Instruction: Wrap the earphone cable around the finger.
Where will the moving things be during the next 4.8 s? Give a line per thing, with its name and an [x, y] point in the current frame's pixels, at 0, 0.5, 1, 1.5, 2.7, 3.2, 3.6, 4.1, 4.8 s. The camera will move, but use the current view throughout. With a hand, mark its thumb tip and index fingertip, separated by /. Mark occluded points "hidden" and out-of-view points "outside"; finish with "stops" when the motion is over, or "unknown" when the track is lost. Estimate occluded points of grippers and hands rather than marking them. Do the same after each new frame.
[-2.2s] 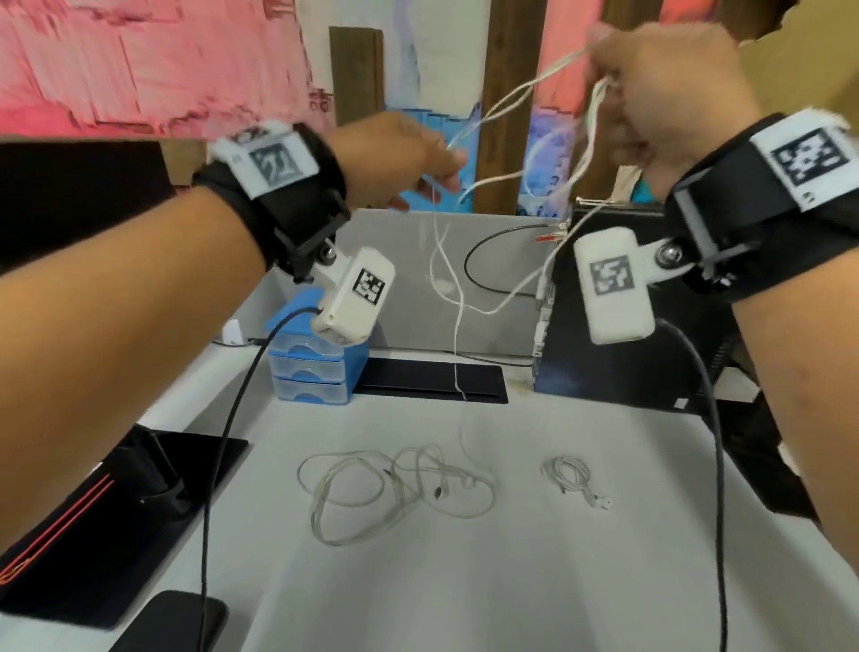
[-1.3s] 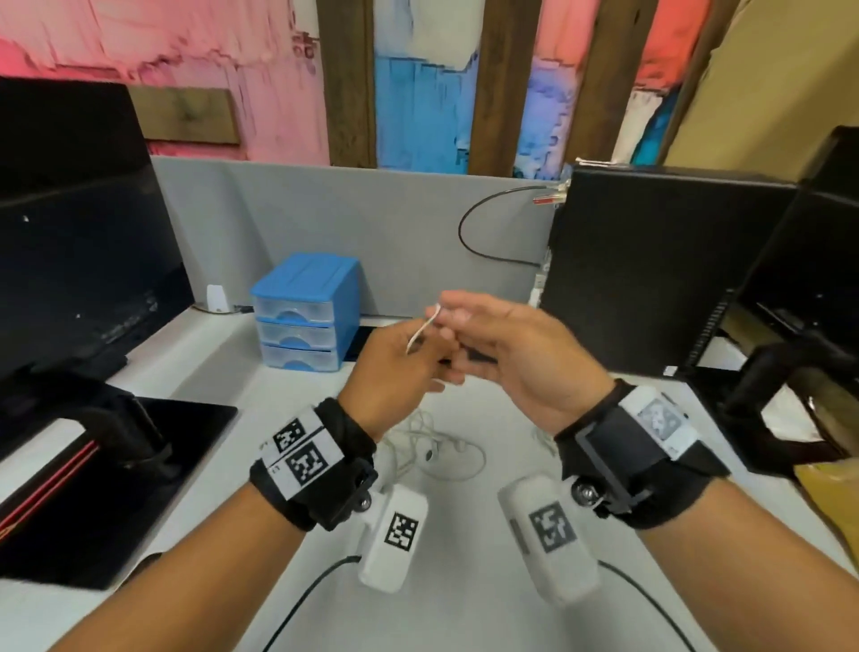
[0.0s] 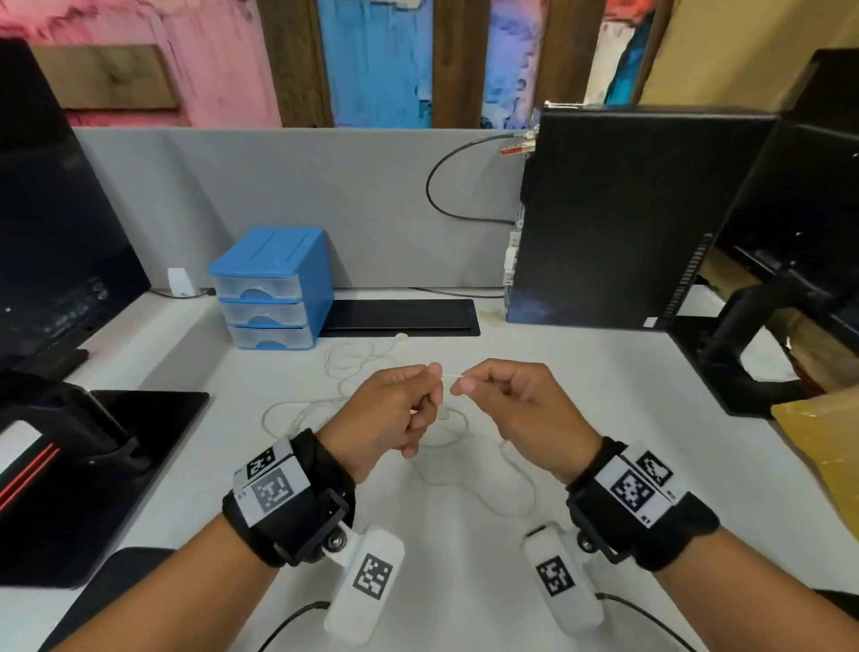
white earphone cable: [454, 428] [431, 390] [463, 390] [426, 374] [470, 368] [419, 356] [455, 374] [462, 386] [444, 380]
left hand: [440, 365]/[439, 402] [438, 344]/[455, 356] [458, 373]/[485, 387] [425, 346]/[448, 347] [459, 362]/[478, 396] [417, 334]/[444, 353] [445, 343]/[481, 366] [456, 364]/[484, 393] [443, 348]/[458, 399]
right hand: [464, 379]/[455, 389] [441, 415]/[436, 435] [481, 348]/[471, 368] [415, 441]/[407, 464] [479, 358]/[467, 389] [417, 426]/[408, 452] [470, 367]/[457, 398] [503, 323]/[487, 345] [480, 345]/[465, 371]

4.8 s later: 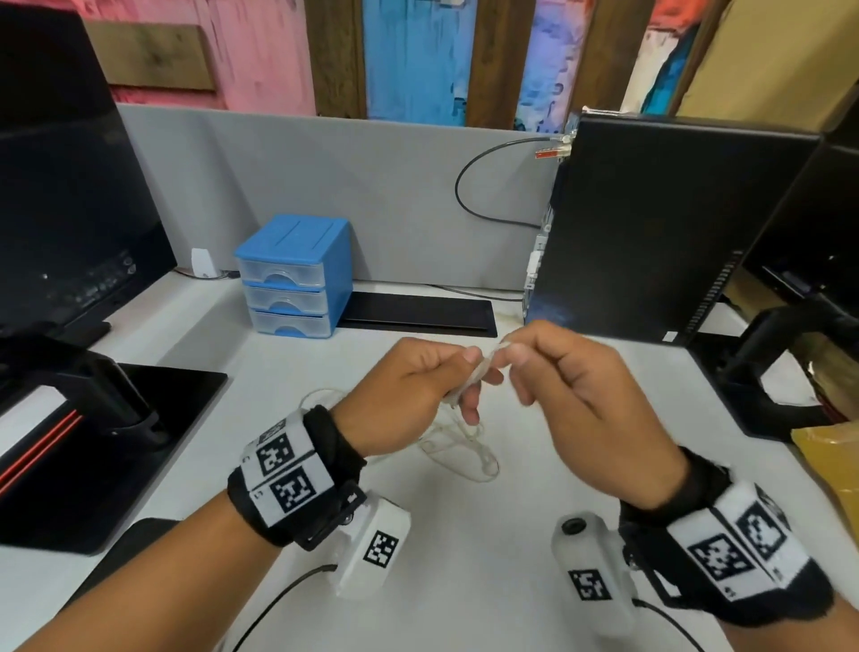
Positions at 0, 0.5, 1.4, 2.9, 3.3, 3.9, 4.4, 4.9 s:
white earphone cable: [475, 378] [453, 373] [436, 385] [473, 433] [484, 418] [474, 393] [472, 384] [476, 372]
left hand: [475, 346]/[484, 398] [457, 320]/[482, 318] [420, 327]/[429, 358] [479, 406]/[489, 398] [500, 412]/[503, 391] [478, 403]/[485, 381] [478, 386]/[484, 363] [474, 362]/[484, 369]
right hand: [516, 345]/[499, 370] [460, 393]/[438, 418] [471, 378]/[467, 392] [479, 421]/[475, 427] [488, 406]/[492, 420] [484, 389]/[482, 391] [489, 378]/[483, 378] [493, 365]/[486, 373]

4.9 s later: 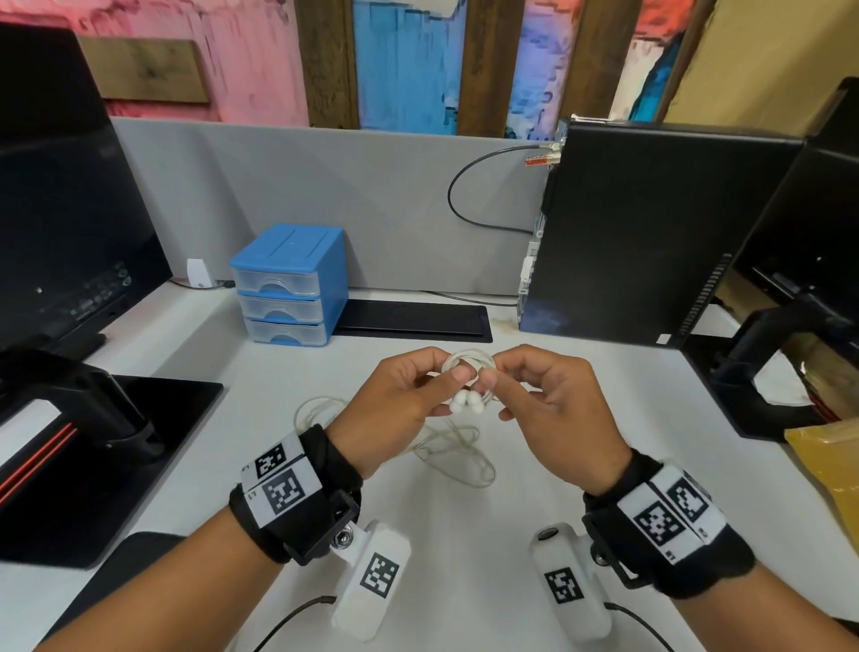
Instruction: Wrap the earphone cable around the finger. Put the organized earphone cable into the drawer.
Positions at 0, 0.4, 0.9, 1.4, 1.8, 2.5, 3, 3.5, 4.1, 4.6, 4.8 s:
white earphone cable: [468, 379] [472, 384] [473, 393] [484, 406] [499, 406] [578, 454] [570, 449] stops
off-white flat earphone cable: [450, 454] [450, 454] [450, 454] [450, 454] [450, 454] [450, 454] [450, 454] [450, 454] [347, 439] [357, 440] [368, 432]
left hand: [467, 369]/[477, 376] [468, 384]/[474, 377] [468, 386]/[473, 374] [475, 403]/[475, 386] [482, 397]/[478, 387] [563, 433]/[548, 428] [521, 372]/[513, 382] [416, 410]/[423, 416] [335, 404]/[330, 393] [359, 402]/[358, 401] [378, 384]/[384, 381]
right hand: [486, 371]/[479, 379] [493, 367]/[482, 367] [494, 371]/[483, 367] [488, 392]/[474, 393] [503, 404]/[510, 387] [574, 449]/[588, 443] [590, 417]/[607, 424] [474, 436]/[472, 444] [397, 420]/[400, 434] [399, 426]/[399, 426] [392, 409]/[390, 416]

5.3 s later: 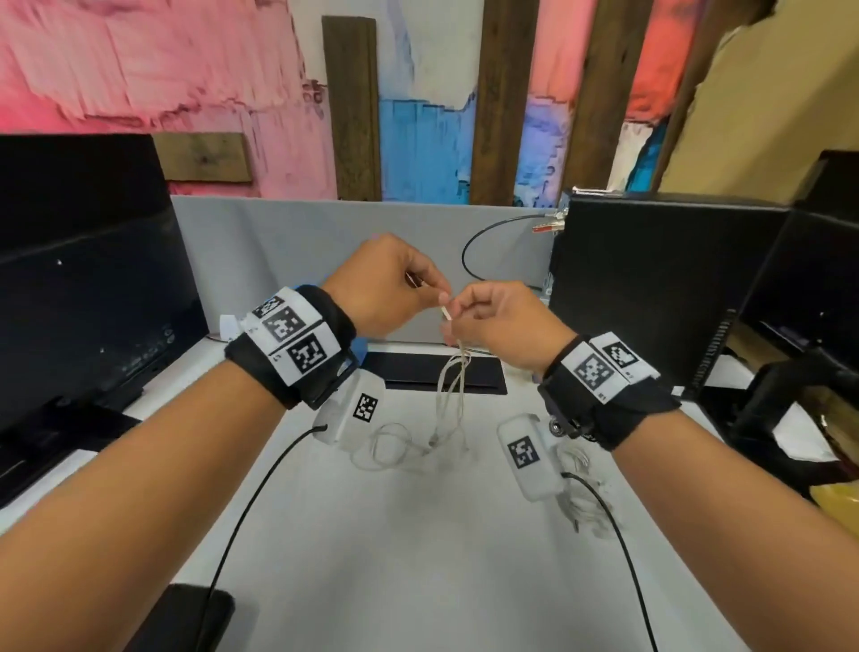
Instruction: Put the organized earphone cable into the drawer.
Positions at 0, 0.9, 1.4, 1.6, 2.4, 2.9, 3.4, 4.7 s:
off-white flat earphone cable: [448, 383] [462, 343] [444, 359] [452, 152] [428, 288] [414, 417] [397, 431] [415, 430]
left hand: [449, 291]/[452, 295] [422, 264]/[427, 269] [488, 259]/[492, 261] [452, 165]/[462, 171] [405, 179]/[408, 192] [420, 348]/[418, 365] [422, 349]/[431, 363] [432, 355]/[450, 361]
right hand: [444, 329]/[448, 325] [459, 152]/[451, 113] [422, 96]/[424, 137] [529, 155]/[515, 157] [453, 270]/[444, 267] [425, 346]/[418, 329] [424, 383]/[414, 400] [445, 346]/[447, 365]

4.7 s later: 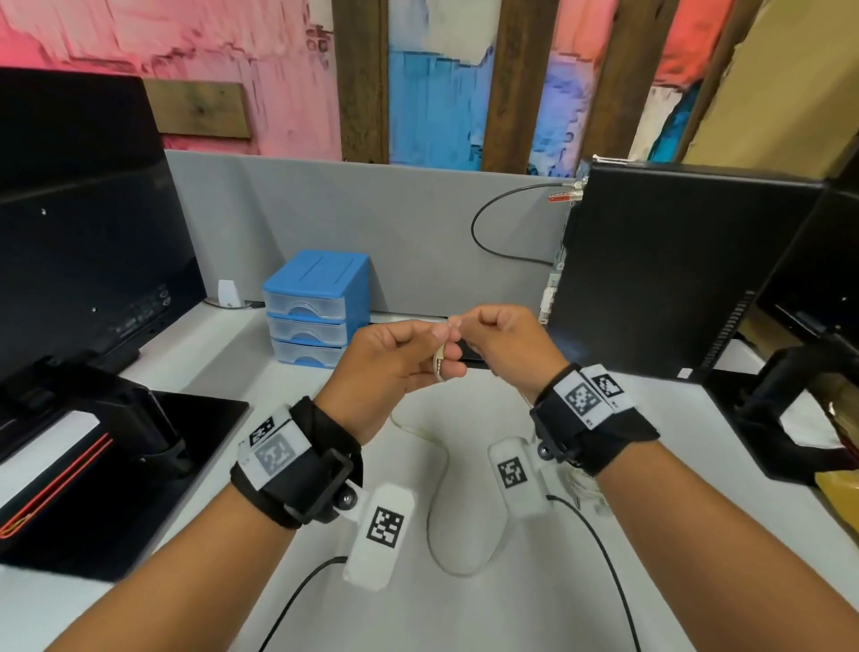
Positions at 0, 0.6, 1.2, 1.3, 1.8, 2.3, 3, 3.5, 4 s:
off-white flat earphone cable: [438, 403] [410, 384] [416, 369] [415, 363] [416, 356] [402, 356] [418, 343] [378, 327] [441, 351]
left hand: [442, 327]/[460, 334] [400, 312]/[411, 309] [420, 323]/[436, 333] [414, 321]/[428, 334] [407, 304]/[423, 320] [378, 300]/[391, 292] [400, 294]/[420, 304] [331, 266]/[349, 265] [431, 331]/[453, 350]
right hand: [453, 319]/[456, 338] [409, 396]/[411, 419] [449, 302]/[462, 326] [457, 327]/[450, 318] [427, 335]/[419, 323] [425, 376]/[401, 397] [433, 354]/[429, 358] [438, 386]/[419, 392] [485, 274]/[467, 290]

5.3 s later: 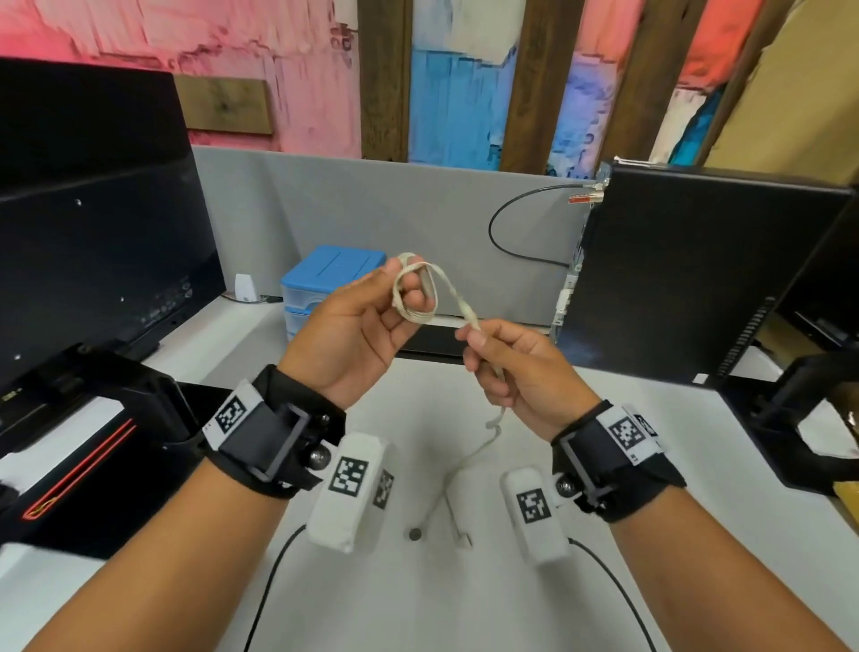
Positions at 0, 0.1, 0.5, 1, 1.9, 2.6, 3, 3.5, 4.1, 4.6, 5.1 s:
off-white flat earphone cable: [423, 293] [402, 285] [400, 287] [421, 302] [376, 294] [452, 317] [449, 315] [460, 340] [405, 288] [443, 309] [420, 289]
left hand: [392, 262]/[420, 263] [373, 251]/[401, 256] [379, 254]/[406, 261] [405, 262]/[427, 281] [356, 227]/[355, 274] [447, 294]/[466, 311] [444, 298]/[463, 310] [450, 300]/[472, 343] [385, 262]/[417, 278] [429, 269]/[449, 315] [406, 265]/[428, 265]
right hand: [471, 334]/[459, 337] [479, 338]/[469, 340] [507, 296]/[498, 294] [493, 304]/[484, 304] [426, 392]/[423, 410] [434, 346]/[435, 381] [451, 330]/[450, 367] [473, 297]/[476, 314] [403, 393]/[408, 421] [475, 270]/[469, 281] [418, 347]/[424, 358]

